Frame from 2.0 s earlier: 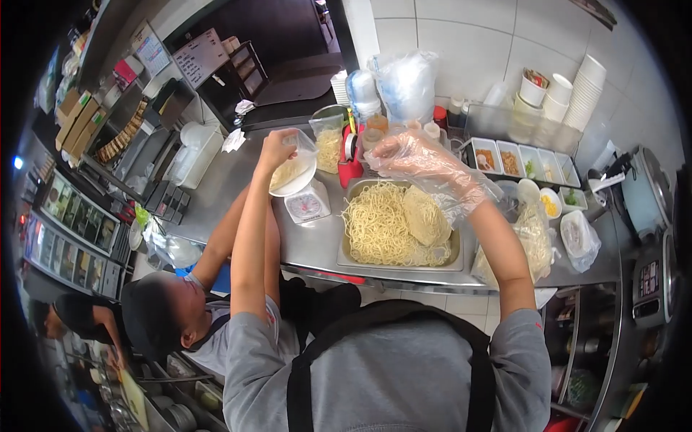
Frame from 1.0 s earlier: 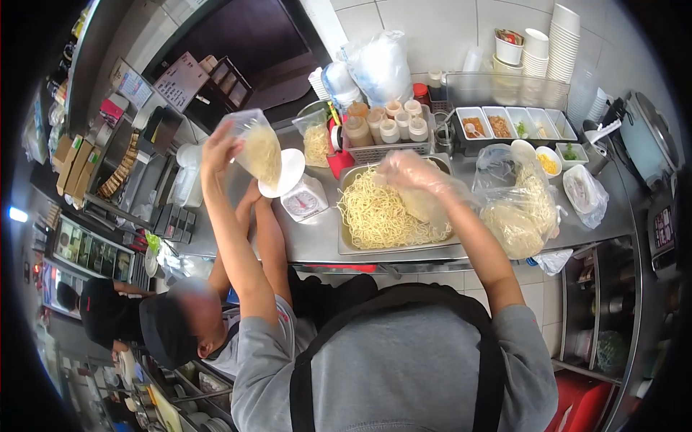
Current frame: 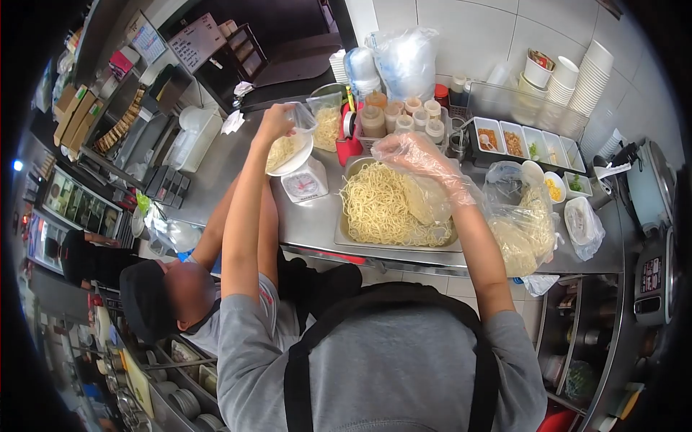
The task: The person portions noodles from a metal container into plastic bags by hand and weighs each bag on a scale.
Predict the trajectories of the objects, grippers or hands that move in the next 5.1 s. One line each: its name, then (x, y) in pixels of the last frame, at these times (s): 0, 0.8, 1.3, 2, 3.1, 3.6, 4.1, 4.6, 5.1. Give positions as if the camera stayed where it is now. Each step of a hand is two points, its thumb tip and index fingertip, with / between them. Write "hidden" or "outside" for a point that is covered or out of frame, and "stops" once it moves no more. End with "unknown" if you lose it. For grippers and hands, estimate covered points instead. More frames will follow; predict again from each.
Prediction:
clear plastic portion bag of noodles: (287, 144) (274, 149) (276, 127) (345, 182) (292, 137) (271, 146) (289, 157) (265, 162) (269, 158)
left hand: (288, 124)/(294, 106) (325, 141)/(326, 110) (251, 110)/(248, 90) (340, 181)/(337, 145) (267, 123)/(267, 90) (270, 122)/(277, 104) (299, 134)/(303, 121) (316, 132)/(312, 121) (314, 126)/(317, 114)
right hand: (383, 161)/(380, 151) (392, 168)/(389, 156) (422, 233)/(427, 233) (414, 146)/(416, 145) (407, 97)/(401, 84) (421, 126)/(416, 114) (413, 150)/(410, 137) (407, 152)/(401, 145) (395, 154)/(390, 143)

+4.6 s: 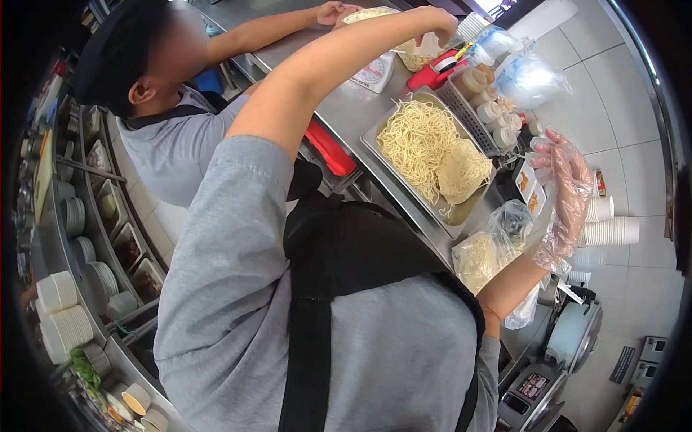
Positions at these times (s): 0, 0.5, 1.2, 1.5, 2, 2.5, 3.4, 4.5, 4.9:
clear plastic portion bag of noodles: (374, 18) (379, 20) outside (416, 25) (422, 21) stops
clear plastic portion bag: hidden hidden hidden hidden hidden (550, 7) (501, 78) (381, 70) (413, 80)
large handful of yellow noodles: hidden hidden hidden hidden hidden hidden hidden (480, 96) (458, 132)
left hand: (439, 45)/(441, 35) (442, 40)/(448, 34) outside (435, 15)/(436, 16) (515, 34)/(511, 34) outside (496, 93)/(510, 79) (359, 87)/(375, 57) (386, 88)/(405, 65)
right hand: (555, 148)/(548, 137) (553, 141)/(544, 128) (536, 203)/(531, 196) (527, 211)/(521, 209) (526, 229)/(519, 225) (525, 224)/(521, 219) (496, 85)/(528, 82) (490, 107)/(499, 92) (464, 131)/(464, 122)

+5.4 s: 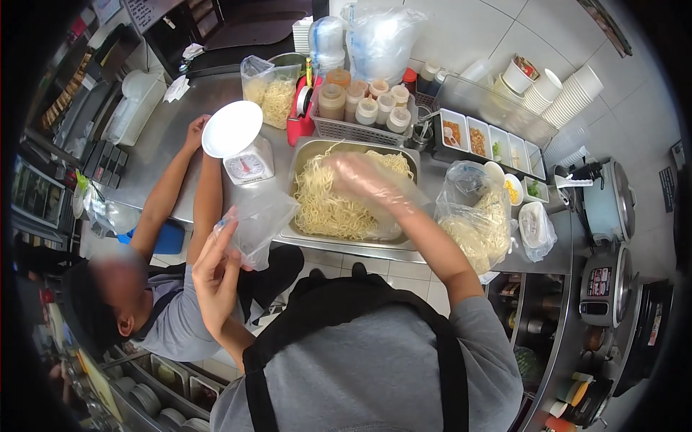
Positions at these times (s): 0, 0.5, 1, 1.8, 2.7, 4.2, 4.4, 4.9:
clear plastic portion bag: (261, 221) (255, 216) (264, 218) (252, 216) (345, 179) (338, 160) (330, 161) (321, 167)
large handful of yellow noodles: (323, 175) (322, 177) (329, 194) (357, 99) outside (339, 169) (329, 181) (317, 181)
left hand: (236, 252)/(233, 220) (238, 245)/(246, 223) (250, 250)/(249, 210) (246, 240)/(230, 191) (321, 183)/(322, 137) (337, 171)/(339, 114) (330, 160)/(331, 111) (315, 165)/(315, 115)
right hand: (337, 186)/(327, 169) (338, 184)/(329, 163) (340, 210)/(327, 189) (375, 81)/(375, 46) outside (352, 165)/(347, 138) (358, 171)/(368, 100) (341, 151)/(338, 119)

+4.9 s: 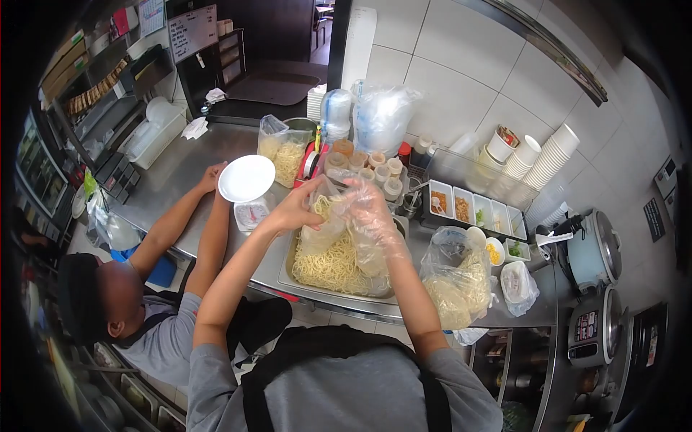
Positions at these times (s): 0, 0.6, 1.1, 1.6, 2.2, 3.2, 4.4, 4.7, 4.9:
clear plastic portion bag: (325, 221) (321, 217) (316, 228) (314, 231) (226, 156) (246, 178) (259, 166) (260, 167) (294, 213)
large handful of yellow noodles: (321, 232) (313, 234) (314, 240) (309, 245) (223, 177) (234, 178) (258, 169) (262, 187) (294, 232)
small bunch of yellow noodles: hidden hidden hidden hidden hidden hidden (338, 256) (349, 228) (355, 221)
left hand: (319, 220)/(323, 178) (322, 214)/(319, 174) (314, 227)/(314, 187) (309, 222)/(309, 180) (220, 117)/(225, 87) (279, 208)/(275, 178) (247, 162)/(252, 144) (242, 156)/(245, 118) (272, 207)/(288, 165)
right hand: (342, 210)/(342, 184) (344, 227)/(342, 199) (351, 173)/(354, 175) (337, 187)/(331, 168) (422, 190)/(390, 152) (391, 196)/(378, 166) (337, 269)/(334, 257) (349, 227)/(346, 219) (352, 206)/(349, 197)

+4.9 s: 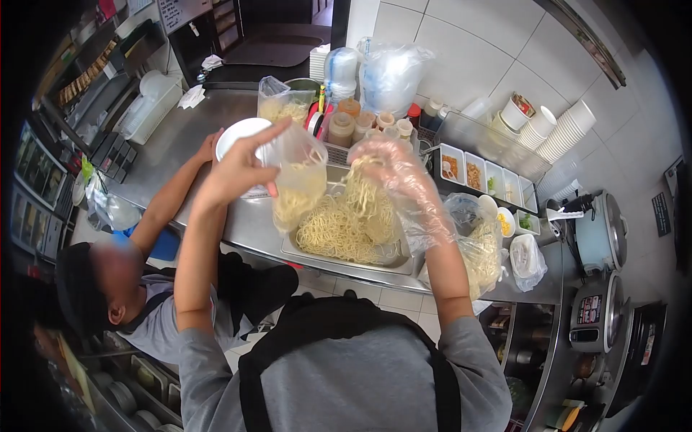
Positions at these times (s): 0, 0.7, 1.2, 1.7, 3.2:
clear plastic portion bag: (296, 178) (307, 192) (326, 189) hidden (296, 182)
large handful of yellow noodles: (296, 199) (305, 206) (323, 204) hidden (293, 197)
small bunch of yellow noodles: (364, 186) (386, 28) (377, 4) hidden hidden
left hand: (271, 172)/(288, 125) (301, 188)/(302, 149) (328, 181)/(323, 147) unknown
right hand: (361, 170)/(358, 159) outside outside unknown

